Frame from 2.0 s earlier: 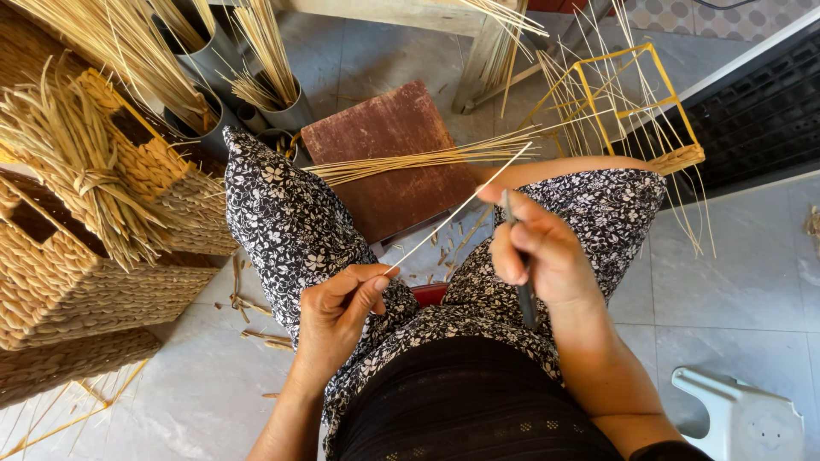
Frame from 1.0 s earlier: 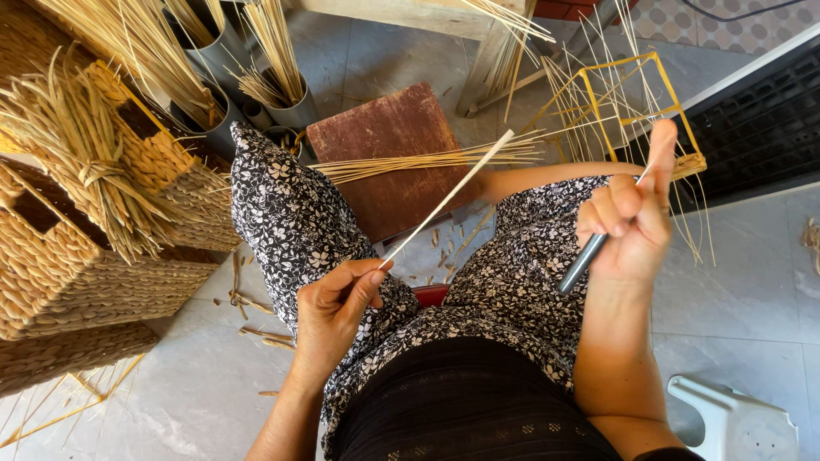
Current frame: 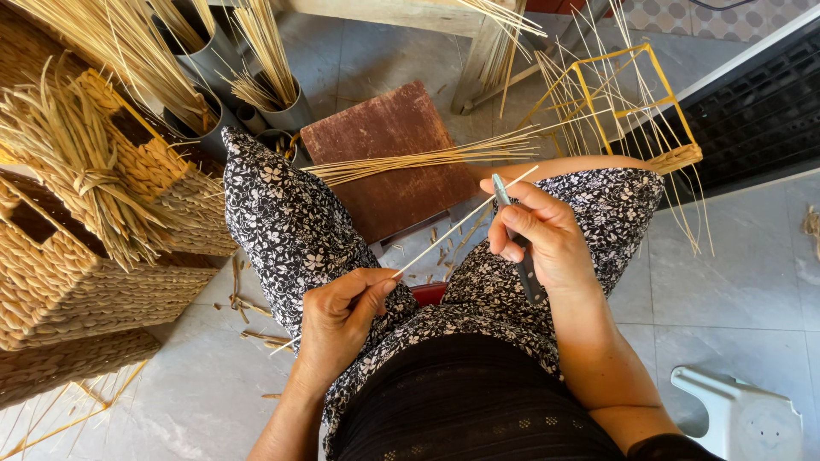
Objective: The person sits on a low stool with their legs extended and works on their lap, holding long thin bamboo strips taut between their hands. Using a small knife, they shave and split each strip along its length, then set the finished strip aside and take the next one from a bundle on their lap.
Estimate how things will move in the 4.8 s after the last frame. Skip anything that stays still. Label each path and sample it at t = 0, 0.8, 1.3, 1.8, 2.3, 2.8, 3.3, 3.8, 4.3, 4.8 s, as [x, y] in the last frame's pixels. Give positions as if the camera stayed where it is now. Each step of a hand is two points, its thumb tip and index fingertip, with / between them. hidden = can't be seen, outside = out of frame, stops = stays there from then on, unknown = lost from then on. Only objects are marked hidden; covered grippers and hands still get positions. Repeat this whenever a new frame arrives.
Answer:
small black-handled knife: [516, 239] [504, 259] [530, 230] [494, 254] [495, 213] [523, 183] [505, 202] [455, 264] [496, 245] [539, 229]
thin bamboo strip: [405, 268] [391, 264] [398, 266] [411, 243] [420, 215] [365, 198] [308, 88] [541, 134] [548, 162] [492, 198]
left hand: [392, 282]/[395, 276] [372, 283]/[378, 275] [373, 286]/[378, 279] [420, 245]/[416, 237] [445, 231]/[448, 212] [355, 200]/[379, 199] [350, 204]/[356, 186] [412, 274]/[420, 263] [368, 294]/[378, 284] [326, 304]/[335, 283]
right hand: [510, 209]/[489, 185] [493, 239]/[474, 198] [531, 198]/[514, 171] [475, 233]/[452, 207] [490, 195]/[469, 173] [525, 159]/[509, 140] [502, 187]/[484, 168] [444, 262]/[422, 236] [485, 225]/[469, 197] [534, 201]/[523, 171]

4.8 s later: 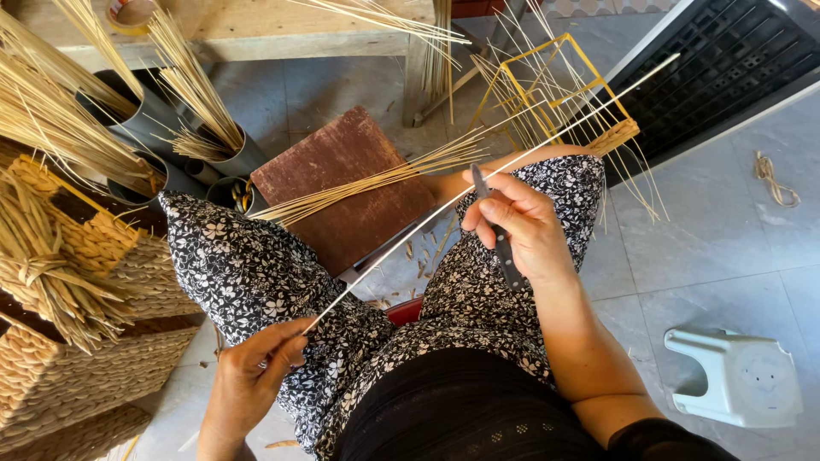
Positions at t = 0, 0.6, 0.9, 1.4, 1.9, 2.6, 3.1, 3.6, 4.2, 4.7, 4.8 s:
small black-handled knife: [496, 228] [512, 221] [537, 207] [557, 204] [440, 263] [544, 201] [544, 211] [445, 263] [542, 206] [456, 276] [415, 289]
thin bamboo strip: [446, 206] [386, 262] [378, 273] [351, 230] [433, 210] [371, 273] [369, 236] [438, 215] [367, 272] [412, 219] [426, 223]
left hand: [304, 343]/[310, 319] [301, 337]/[307, 324] [291, 343]/[297, 331] [294, 315]/[301, 303] [340, 304]/[347, 295] [295, 332]/[300, 320] [311, 308]/[320, 298] [345, 306]/[348, 298] [297, 323]/[301, 313] [349, 297]/[356, 288] [364, 296]/[368, 291]
right hand: [486, 203]/[470, 176] [504, 193]/[492, 165] [535, 181]/[528, 150] [557, 172]/[552, 136] [421, 247]/[401, 225] [544, 174]/[540, 144] [544, 178]/[536, 148] [429, 247]/[408, 229] [544, 178]/[538, 150] [430, 260]/[407, 233] [402, 285]/[376, 263]

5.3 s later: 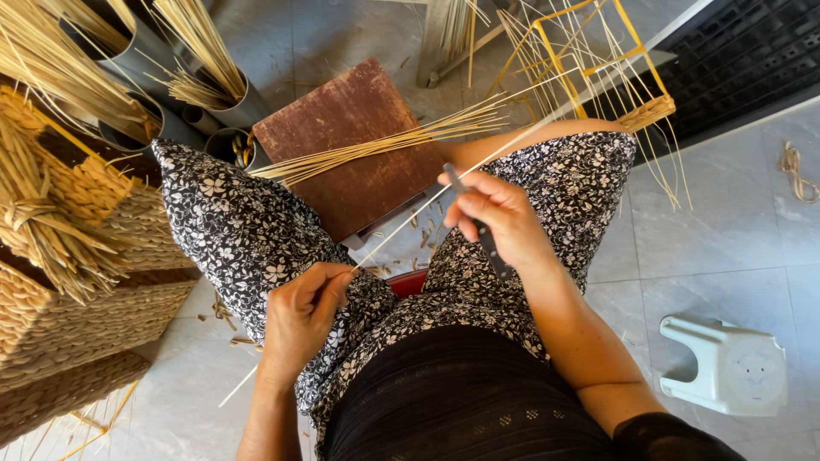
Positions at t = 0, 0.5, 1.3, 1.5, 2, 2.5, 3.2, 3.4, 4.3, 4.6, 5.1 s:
small black-handled knife: [477, 222] [562, 181] [441, 251] [445, 252] [503, 204] [613, 159] [465, 231] [495, 207] [547, 166] [495, 168] [533, 0]
thin bamboo strip: [432, 200] [366, 245] [456, 190] [459, 181] [430, 203] [376, 224] [414, 211] [444, 187] [410, 186] [415, 181] outside
left hand: [346, 276]/[349, 272] [300, 290]/[304, 282] [396, 253]/[393, 250] [393, 254]/[391, 254] [360, 266]/[361, 266] [316, 277]/[321, 273] [372, 260]/[371, 257] [352, 270]/[352, 266] [323, 251]/[323, 244] [354, 202]/[349, 197] [387, 132]/[383, 129]
right hand: [462, 198]/[444, 181] [566, 152]/[561, 126] [425, 250]/[400, 230] [427, 243]/[406, 225] [494, 174]/[477, 153] [622, 122]/[622, 99] [446, 208]/[428, 188] [486, 179]/[471, 157] [526, 165]/[527, 133] [467, 168]/[465, 157] [511, 1]/outside

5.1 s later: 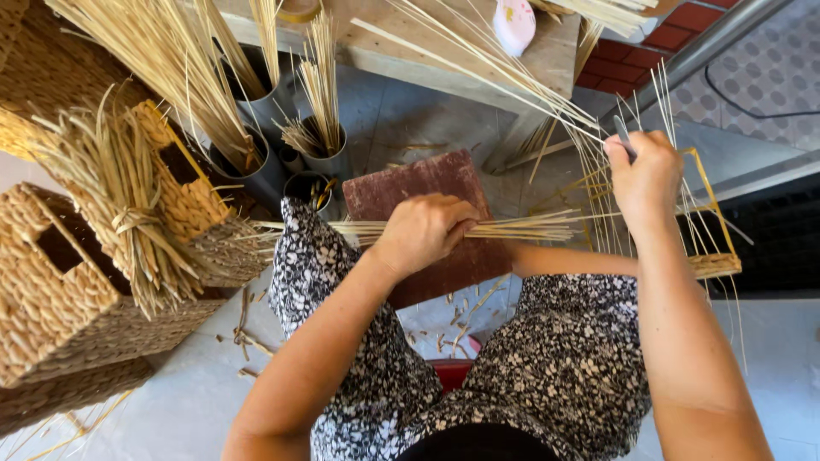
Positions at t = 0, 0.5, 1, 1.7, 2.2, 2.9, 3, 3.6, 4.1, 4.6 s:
small black-handled knife: [628, 145] [536, 33] [478, 93] [477, 229] [484, 223] [512, 219] [523, 213] [540, 302] [531, 338] [513, 342]
thin bamboo strip: [538, 106] [501, 47] hidden hidden hidden hidden hidden hidden hidden hidden
thin bamboo strip: hidden hidden hidden [458, 223] [460, 223] [473, 213] [476, 205] [511, 191] [496, 284] [481, 313]
left hand: [472, 226]/[468, 222] [479, 258]/[469, 250] [474, 245]/[462, 234] [435, 189]/[432, 189] [430, 201]/[427, 200] [446, 212]/[450, 211] [444, 206]/[456, 201] [467, 206]/[498, 171] [499, 299]/[498, 289] [436, 345]/[443, 340]
right hand: [607, 140]/[613, 140] [517, 27]/[527, 26] [459, 89]/[456, 86] [465, 223]/[465, 210] [465, 216]/[473, 216] [497, 212]/[500, 208] [512, 208]/[511, 198] [529, 279]/[516, 266] [521, 319]/[510, 275] [505, 318]/[490, 295]

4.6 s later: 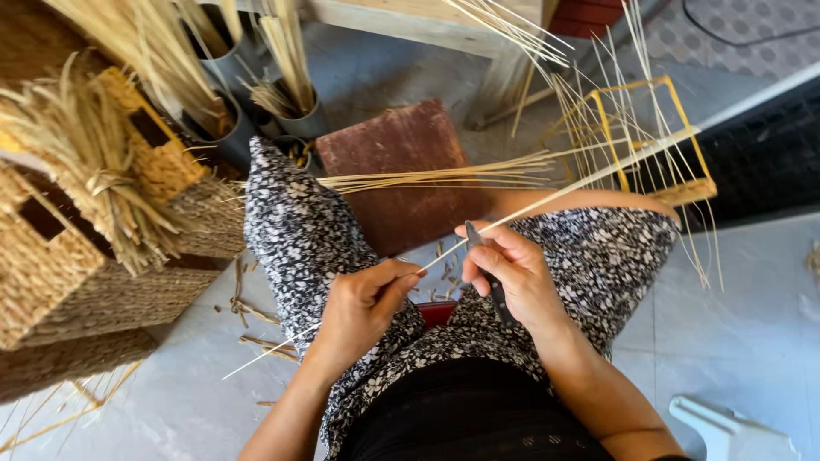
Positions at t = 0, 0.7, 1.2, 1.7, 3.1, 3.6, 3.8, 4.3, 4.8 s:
small black-handled knife: [488, 273] [576, 248] [503, 301] [458, 288] [501, 275] [525, 270] [529, 268] [560, 256] [606, 251]
thin bamboo strip: [455, 247] [406, 289] [452, 240] [462, 245] [436, 273] [410, 295] [406, 298] [384, 310] [310, 289]
left hand: [412, 279]/[419, 274] [372, 308]/[381, 305] [406, 284]/[417, 280] [418, 280]/[421, 282] [394, 305]/[401, 309] [376, 318]/[382, 320] [373, 321]/[380, 322] [355, 328]/[361, 328] [287, 318]/[298, 312]
right hand: [479, 250]/[463, 231] [585, 215]/[575, 195] [484, 271]/[465, 235] [452, 278]/[431, 260] [493, 252]/[475, 233] [520, 244]/[504, 218] [525, 243]/[508, 219] [564, 226]/[548, 204] [618, 221]/[610, 193]

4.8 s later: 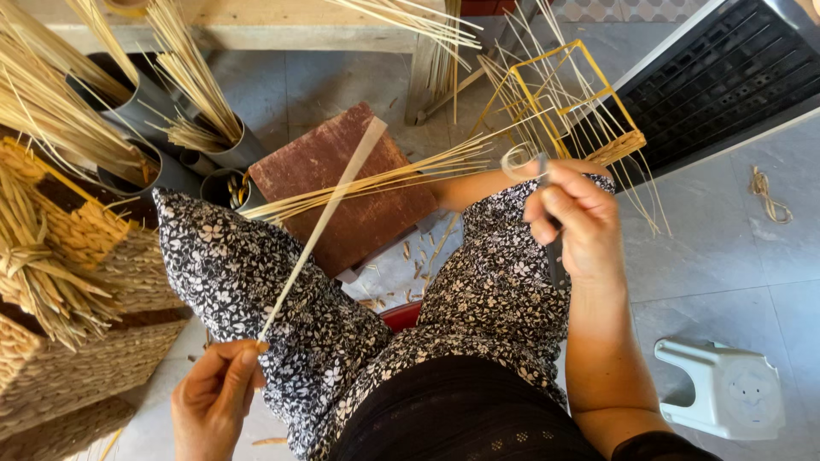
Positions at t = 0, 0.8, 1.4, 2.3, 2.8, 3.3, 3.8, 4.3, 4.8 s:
small black-handled knife: [548, 222] [495, 237] [492, 237] [498, 241] [494, 249] [463, 262] [575, 209] [480, 178] [475, 168]
thin bamboo strip: [272, 320] [353, 262] [379, 249] [406, 268] [422, 245] [403, 271] [364, 274] [408, 236] [289, 233]
left hand: [252, 356]/[264, 346] [320, 313]/[331, 308] [340, 303]/[349, 300] [430, 257]/[420, 254] [426, 245]/[425, 235] [384, 295]/[390, 290] [350, 298]/[354, 294] [409, 244]/[410, 237] [293, 239]/[290, 228]
right hand: [553, 190]/[541, 164] [492, 240]/[471, 220] [488, 237]/[480, 194] [496, 245]/[482, 243] [477, 231]/[453, 203] [449, 244]/[432, 229] [563, 161]/[555, 146] [483, 180]/[462, 166] [451, 176]/[439, 167]

